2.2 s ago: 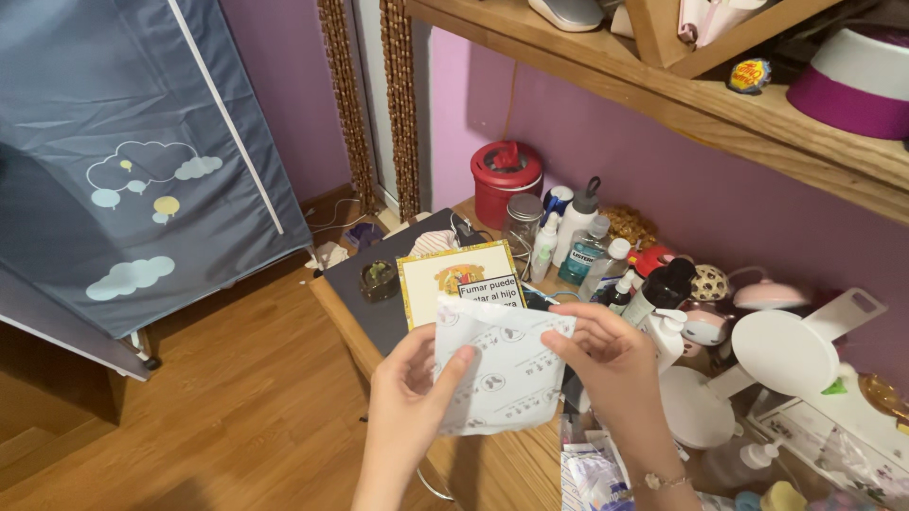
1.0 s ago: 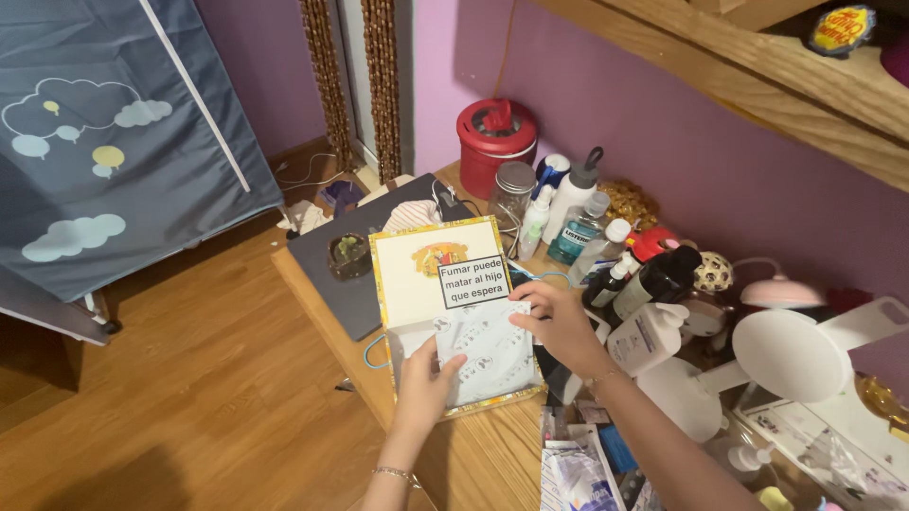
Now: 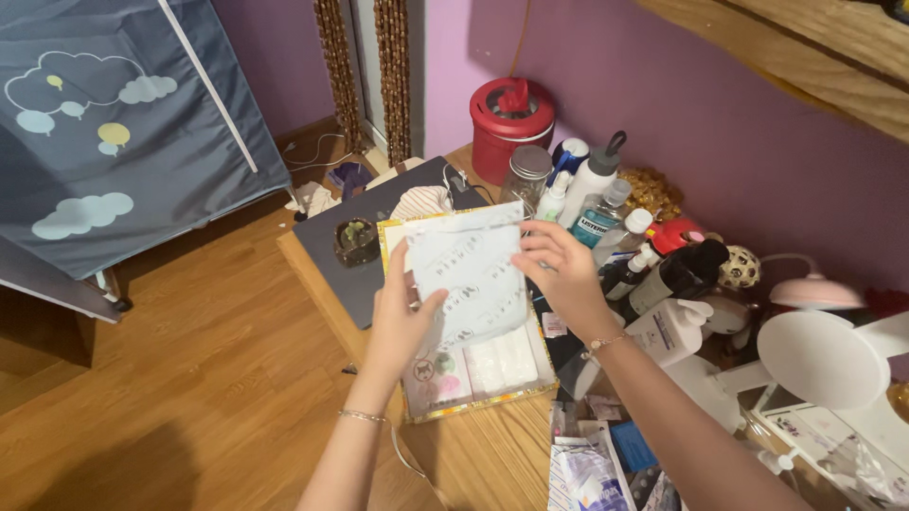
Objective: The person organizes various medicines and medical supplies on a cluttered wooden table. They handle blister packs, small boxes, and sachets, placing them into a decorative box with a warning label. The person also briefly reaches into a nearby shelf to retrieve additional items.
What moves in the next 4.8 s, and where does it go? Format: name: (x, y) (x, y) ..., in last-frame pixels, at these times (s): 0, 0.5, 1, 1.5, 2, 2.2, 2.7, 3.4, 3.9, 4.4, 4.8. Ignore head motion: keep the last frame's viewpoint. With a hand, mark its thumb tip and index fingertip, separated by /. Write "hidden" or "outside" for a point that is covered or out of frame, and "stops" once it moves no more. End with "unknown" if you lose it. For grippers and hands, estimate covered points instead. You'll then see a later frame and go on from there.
white patterned flat packets: (467, 277) (457, 346) (447, 348) (441, 347) (444, 349) (447, 350) (444, 358) (453, 366) stops
left hand: (444, 295)/(409, 237) (431, 354)/(392, 303) (406, 371)/(402, 328) (421, 394)/(414, 331) (433, 404)/(409, 328) (437, 408)/(411, 319) (429, 369)/(413, 320) (413, 346)/(420, 324) (413, 345)/(422, 335) (413, 346)/(421, 330) (413, 348)/(423, 328)
right hand: (515, 265)/(520, 231) (490, 348)/(491, 306) (482, 342)/(482, 318) (462, 347)/(455, 316) (464, 334)/(475, 304) (465, 342)/(473, 313) (466, 360)/(456, 326) (459, 336)/(465, 317) (463, 332)/(477, 307) (467, 378)/(465, 355) (468, 389)/(461, 362)

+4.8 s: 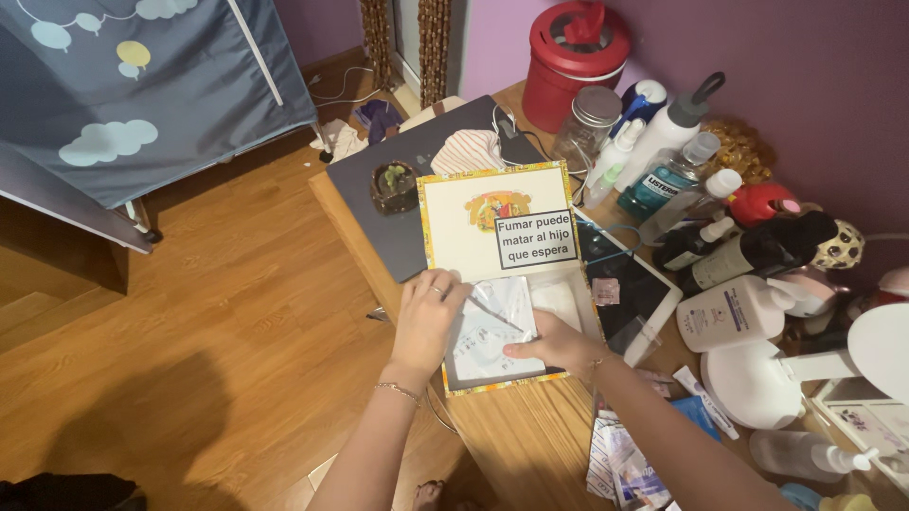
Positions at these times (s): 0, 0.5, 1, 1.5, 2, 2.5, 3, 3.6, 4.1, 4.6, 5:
white patterned flat packets: (493, 329) (501, 333) (496, 335) (500, 313) (516, 316) (504, 337) (511, 332) (516, 330) (511, 329) (559, 286) (632, 264)
left hand: (455, 310)/(466, 289) (461, 306)/(468, 305) (460, 329)/(476, 304) (457, 317)/(451, 285) (450, 295)/(451, 288) (456, 339)/(461, 300) (488, 360)/(488, 332) (489, 362)/(491, 331) (467, 300)/(478, 293) (488, 279)/(466, 245) (609, 272)/(599, 216)
right hand: (507, 353)/(499, 324) (510, 316)/(527, 296) (511, 319)/(502, 296) (538, 314)/(545, 284) (528, 291)/(513, 269) (493, 314)/(480, 297) (538, 323)/(538, 302) (536, 317)/(549, 289) (527, 332)/(537, 302) (594, 299)/(589, 283) (647, 305)/(638, 276)

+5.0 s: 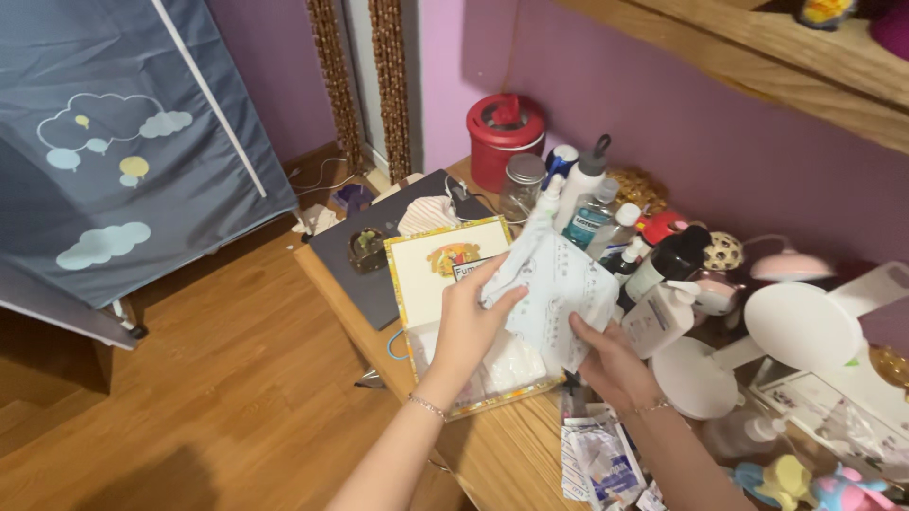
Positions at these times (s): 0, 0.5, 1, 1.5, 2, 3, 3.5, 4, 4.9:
white patterned flat packets: (554, 284) (556, 272) (557, 305) (565, 301) (572, 316) (573, 297) stops
blue Suremed tape box: (638, 421) (638, 421) (638, 421) (633, 433) (669, 387) (605, 382) (586, 382) (534, 353) (517, 365)
left hand: (529, 288)/(513, 246) (521, 272)/(520, 240) (534, 299)/(526, 267) (557, 315)/(554, 290) (559, 329)/(550, 302) (612, 428)/(595, 336) (599, 432)/(587, 338) (530, 386)/(516, 297) (524, 406)/(504, 306)
right hand: (575, 317)/(568, 296) (647, 317)/(641, 300) (647, 433)/(643, 408) (620, 469)/(629, 407) (648, 418)/(667, 360) (630, 376)/(609, 325) (616, 389)/(602, 323) (613, 356)/(587, 310) (556, 391)/(567, 320)

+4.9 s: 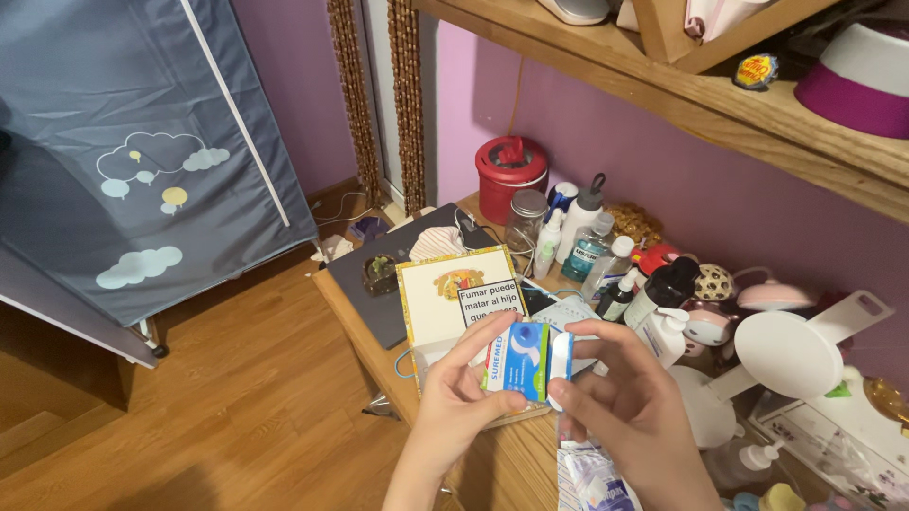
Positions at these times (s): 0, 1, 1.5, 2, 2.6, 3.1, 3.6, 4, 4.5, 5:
blue Suremed tape box: (524, 361) (524, 344) (522, 346) (504, 331) (500, 330) (521, 342) (518, 343) (520, 352) (526, 353) (471, 344)
left hand: (529, 407)/(513, 319) (539, 389)/(513, 306) (535, 390)/(511, 305) (526, 370)/(487, 294) (526, 373)/(491, 295) (497, 371)/(479, 299) (525, 395)/(485, 293) (523, 398)/(491, 316) (529, 395)/(500, 321) (476, 370)/(449, 313)
right hand: (558, 394)/(569, 332) (572, 374)/(568, 348) (570, 372)/(568, 356) (552, 363)/(544, 336) (552, 362)/(540, 359) (545, 374)/(559, 304) (540, 376)/(553, 306) (529, 393)/(544, 303) (538, 394)/(555, 300) (600, 342)/(586, 315)

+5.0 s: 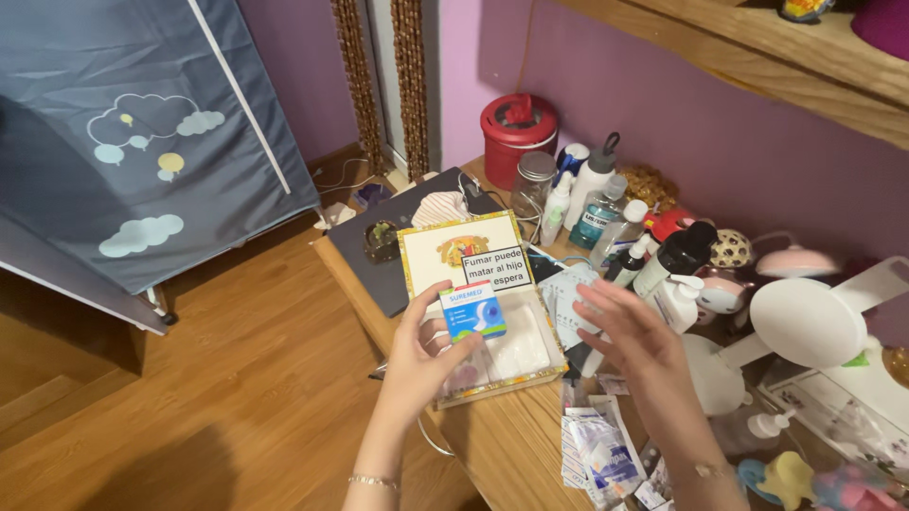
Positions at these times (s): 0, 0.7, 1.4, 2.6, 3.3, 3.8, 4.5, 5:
blue Suremed tape box: (473, 314) (520, 349) (533, 360) (535, 365) stops
left hand: (478, 340)/(450, 282) (526, 373)/(506, 336) (525, 363)/(521, 341) (522, 370)/(536, 348) (522, 371)/(535, 348) (524, 366)/(536, 343) (540, 347)/(543, 326) (541, 277)/(548, 263)
right hand: (610, 312)/(595, 284) (561, 358)/(549, 347) (565, 364)/(557, 336) (569, 365)/(542, 360) (562, 365)/(545, 357) (560, 380)/(540, 365) (696, 350)/(692, 300) outside

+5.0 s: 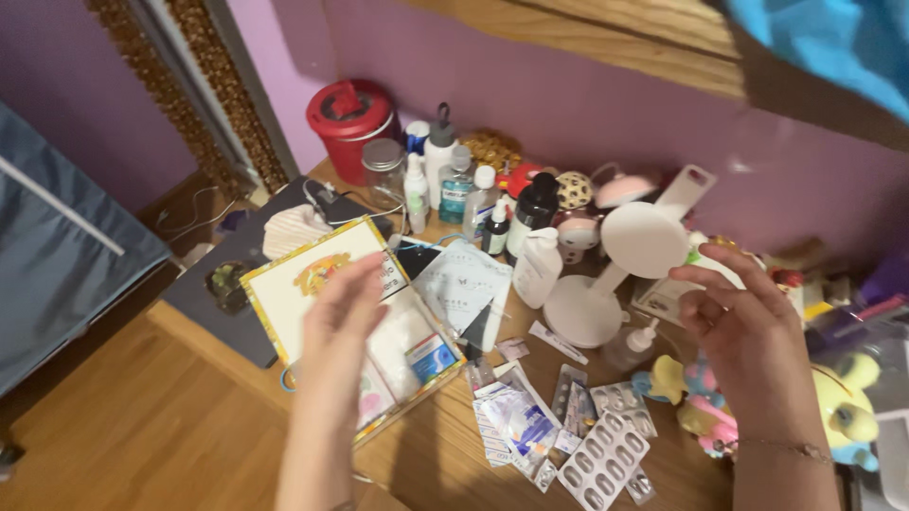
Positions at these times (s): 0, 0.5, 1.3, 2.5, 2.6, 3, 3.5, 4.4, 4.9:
small pink-and-white bandage packet: (513, 348) (513, 348) hidden (479, 329) (478, 328) (479, 322) (484, 326) (485, 342) (469, 332)
left hand: (374, 282)/(382, 263) (435, 261)/(427, 234) (517, 350)/(515, 348) (454, 344)/(449, 327) (450, 350)/(450, 331) (456, 339)/(427, 334) (462, 347)/(426, 323) (465, 362)/(464, 347) (425, 343)/(443, 339)
right hand: (718, 286)/(701, 252) (815, 340)/(798, 306) outside (499, 340)/(492, 309) (503, 339)/(492, 310) (507, 334)/(498, 301) (483, 347)/(483, 313) (487, 337)/(486, 319) (487, 357)/(470, 355)

